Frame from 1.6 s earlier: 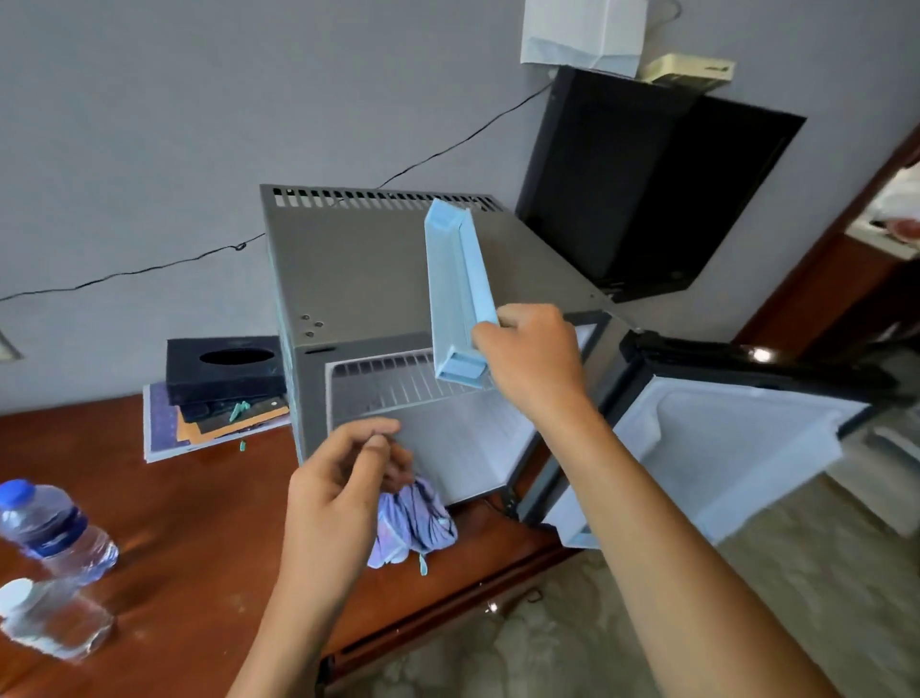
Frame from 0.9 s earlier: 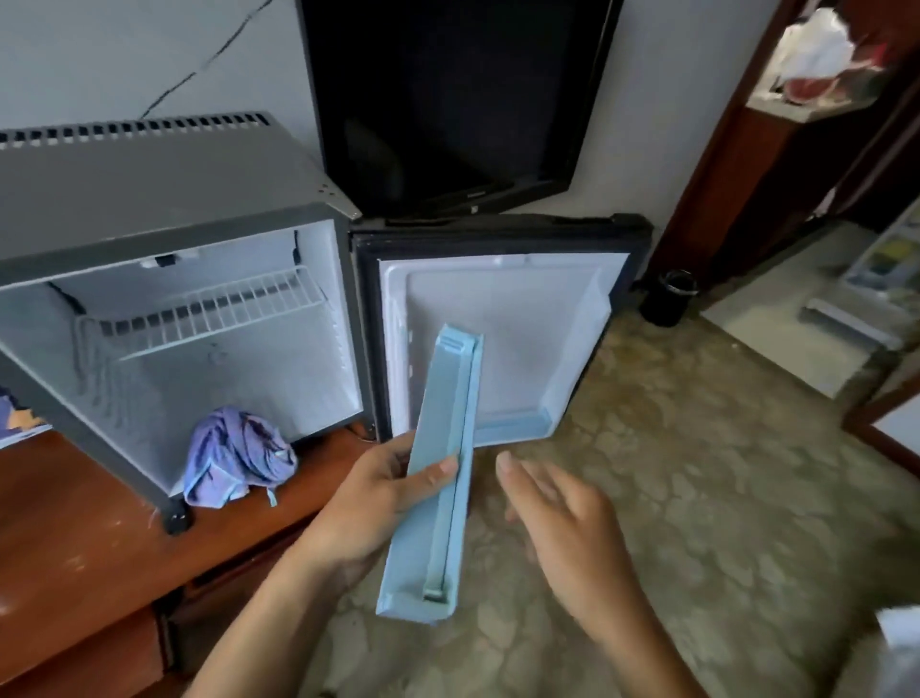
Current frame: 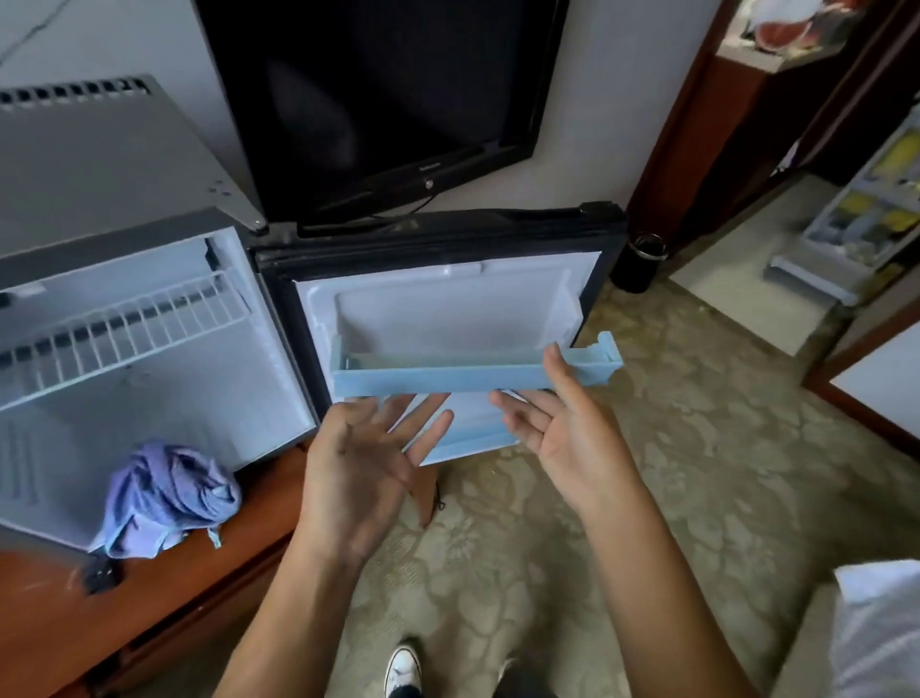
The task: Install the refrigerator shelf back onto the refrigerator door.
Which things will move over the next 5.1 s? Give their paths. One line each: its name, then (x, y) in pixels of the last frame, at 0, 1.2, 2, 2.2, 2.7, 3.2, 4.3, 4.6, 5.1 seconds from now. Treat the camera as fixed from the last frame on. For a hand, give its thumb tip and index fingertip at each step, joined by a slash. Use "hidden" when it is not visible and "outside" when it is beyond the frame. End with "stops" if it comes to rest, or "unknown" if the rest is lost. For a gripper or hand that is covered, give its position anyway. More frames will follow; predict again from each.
light blue plastic door shelf: (474, 374) (453, 310) (473, 355) (481, 357) (483, 427) (472, 459) (475, 330) (470, 332) (467, 333)
left hand: (391, 403)/(400, 390) (379, 309)/(382, 306) (405, 362)/(399, 348) (427, 354)/(427, 340) (471, 368)/(470, 355) (489, 384)/(508, 388) (388, 316)/(398, 313) (390, 321)/(398, 317) (390, 331)/(405, 327)
right hand: (544, 349)/(521, 357) (523, 290)/(512, 294) (540, 350)/(539, 340) (551, 357)/(552, 340) (604, 388)/(550, 375) (507, 343)/(475, 364) (544, 305)/(524, 304) (534, 306)/(516, 308) (529, 313)/(515, 310)

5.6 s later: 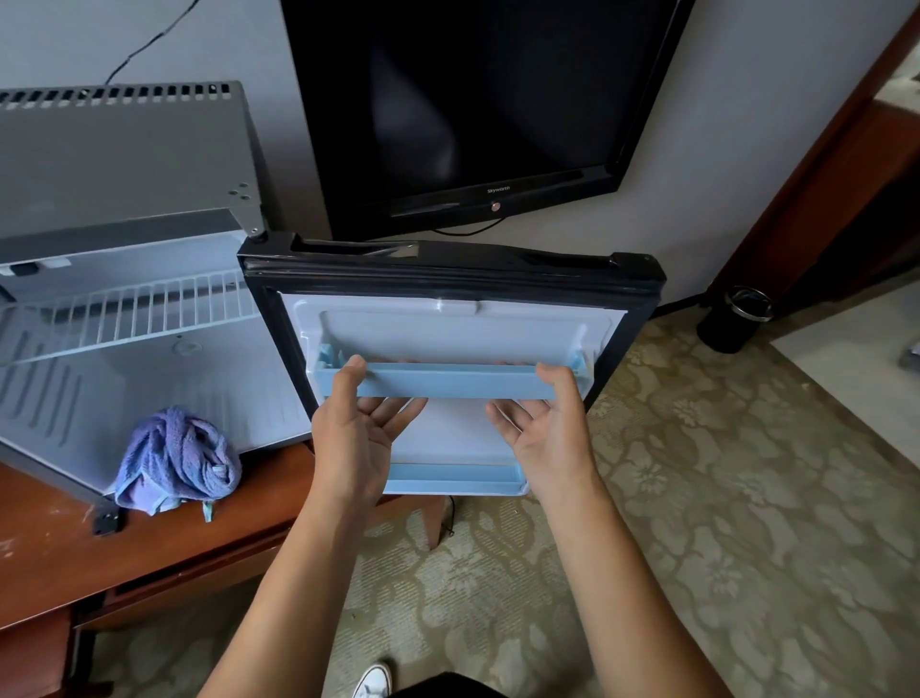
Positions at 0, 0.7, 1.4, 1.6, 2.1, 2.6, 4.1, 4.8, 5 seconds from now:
left hand: (368, 362)/(390, 364) (371, 355)/(390, 354) (370, 362)/(390, 362) (370, 363)/(387, 358) (370, 362)/(390, 358) (368, 363)/(391, 362) (370, 356)/(392, 367) (373, 371)/(385, 395) (374, 371)/(390, 390)
right hand: (527, 371)/(517, 367) (531, 363)/(518, 354) (529, 369)/(526, 374) (526, 366)/(519, 368) (536, 353)/(522, 366) (536, 358)/(526, 378) (535, 349)/(527, 362) (529, 374)/(523, 382) (530, 364)/(520, 383)

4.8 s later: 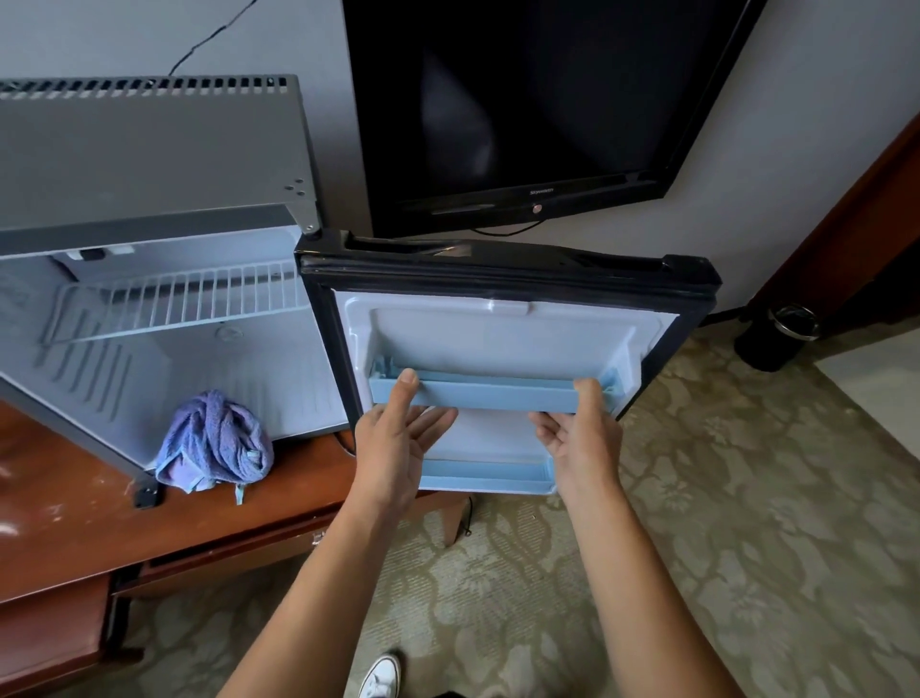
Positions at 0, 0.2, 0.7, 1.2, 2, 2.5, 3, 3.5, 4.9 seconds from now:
purple cleaning cloth: (211, 442) (211, 442) (211, 442) (211, 442) (211, 442) (211, 442) (201, 460) (269, 474) outside
mini fridge door: (499, 367) (499, 367) (499, 367) (499, 367) (499, 367) (499, 367) (499, 367) (499, 367) (179, 422)
left hand: (415, 374)/(423, 398) (416, 374)/(429, 394) (458, 405)/(448, 379) (459, 393)/(452, 390) (295, 511)/(274, 444) (141, 547)/(132, 489) (96, 545)/(98, 482) (251, 491)/(248, 404) outside
right hand: (570, 386)/(563, 393) (573, 377)/(560, 394) (521, 396)/(530, 372) (523, 399)/(519, 393) (329, 479)/(311, 419) (201, 487)/(188, 427) (211, 460)/(198, 434) (299, 378)/(275, 293) outside

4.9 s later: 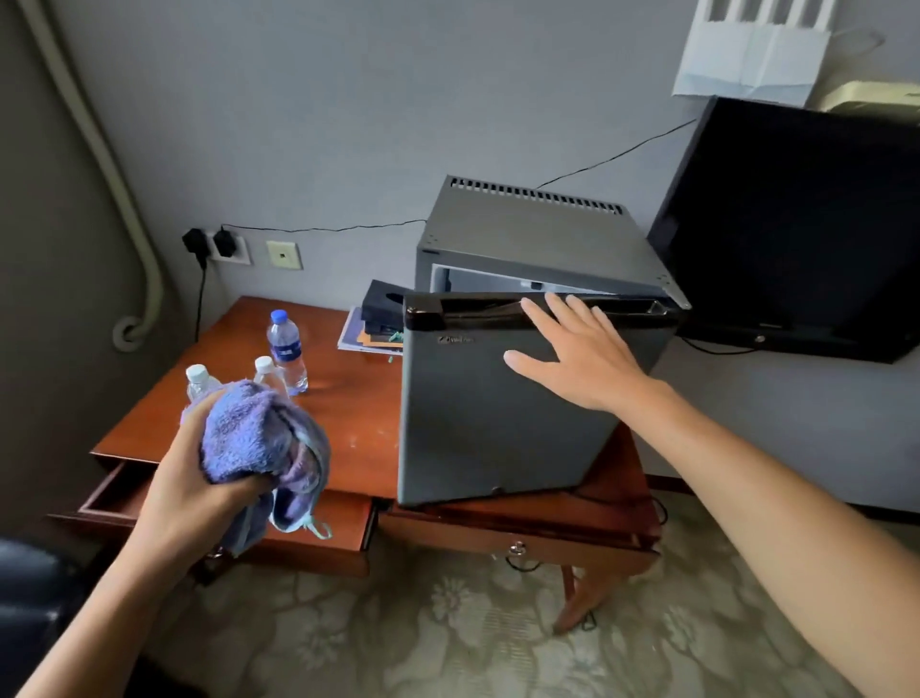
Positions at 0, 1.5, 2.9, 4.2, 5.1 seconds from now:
purple cleaning cloth: (263, 461) (375, 364) (427, 256) (438, 232) (413, 303)
mini fridge door: (517, 403) (513, 366) stops
left hand: (278, 486)/(258, 393) (356, 359)/(338, 306) (423, 202)/(427, 214) (437, 176)/(446, 196) (420, 246)/(427, 250)
right hand: (511, 352)/(527, 299) (450, 227)/(462, 229) (430, 235)/(440, 222) (451, 190)/(461, 182) (450, 191)/(458, 183)

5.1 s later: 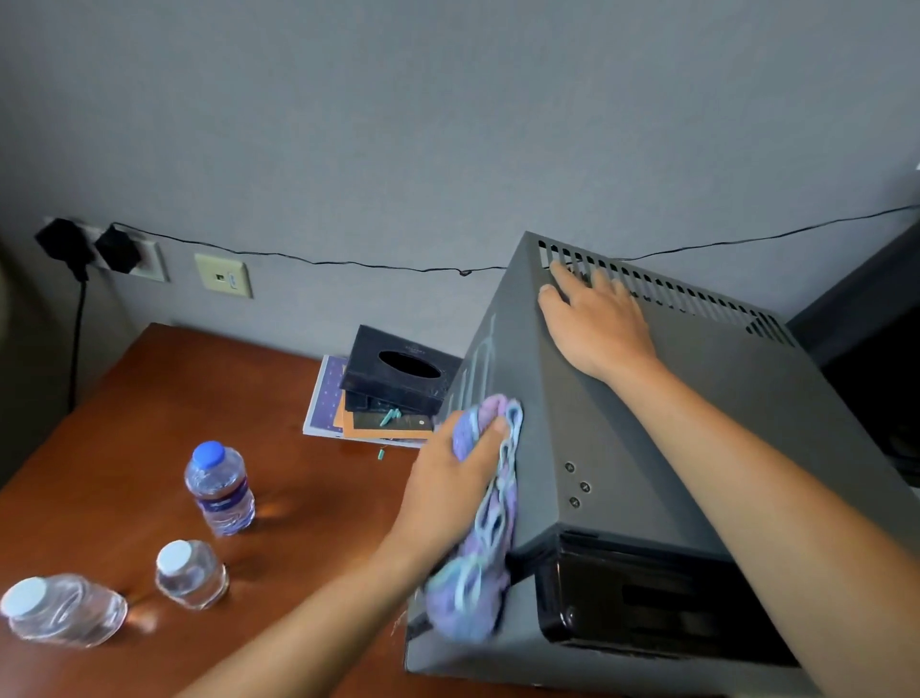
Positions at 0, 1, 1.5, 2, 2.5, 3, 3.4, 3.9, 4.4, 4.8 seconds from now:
purple cleaning cloth: (479, 518) (467, 575) (472, 367) (467, 444) (432, 623) (428, 612) (392, 629) (426, 635) (391, 653) (419, 614)
left hand: (507, 418)/(509, 409) (476, 496)/(479, 498) (489, 303)/(488, 326) (482, 372)/(476, 395) (457, 570)/(441, 531) (435, 541)/(429, 534) (406, 573)/(407, 578) (449, 552)/(448, 499) (405, 590)/(409, 588) (441, 564)/(449, 516)
right hand: (553, 289)/(556, 262) (551, 290)/(556, 263) (550, 289)/(554, 261) (548, 288)/(553, 262) (533, 315)/(539, 297) (524, 323)/(539, 293) stops

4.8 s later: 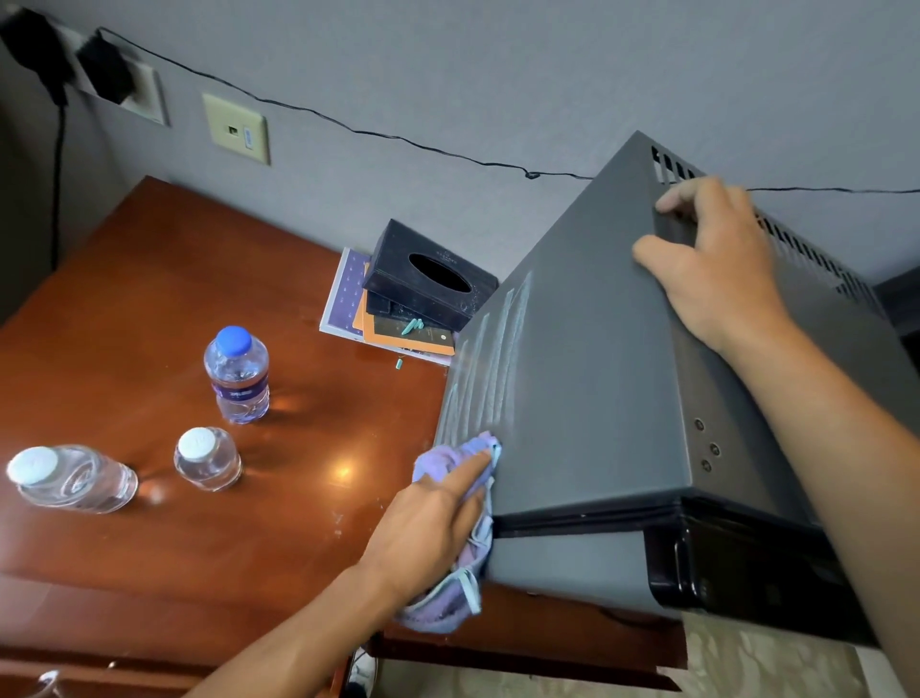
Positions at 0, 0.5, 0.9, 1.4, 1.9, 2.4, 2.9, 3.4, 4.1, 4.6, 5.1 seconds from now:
purple cleaning cloth: (456, 533) (469, 465) (401, 539) (482, 446) (403, 544) (490, 401) (402, 530) (414, 476) (407, 512) (448, 362) (412, 496)
left hand: (481, 488)/(493, 443) (482, 424)/(499, 386) (419, 487)/(430, 503) (499, 397)/(520, 351) (437, 493)/(429, 504) (515, 356)/(528, 316) (429, 477)/(426, 479) (437, 437)/(442, 432) (426, 487)/(440, 446) (464, 341)/(471, 322) (436, 475)/(445, 441)
right hand: (645, 246)/(655, 211) (632, 250)/(627, 189) (633, 252)/(622, 196) (635, 251)/(622, 196) (637, 252)/(622, 198) (633, 252)/(620, 202) (633, 250)/(619, 204) (634, 255)/(615, 210) stops

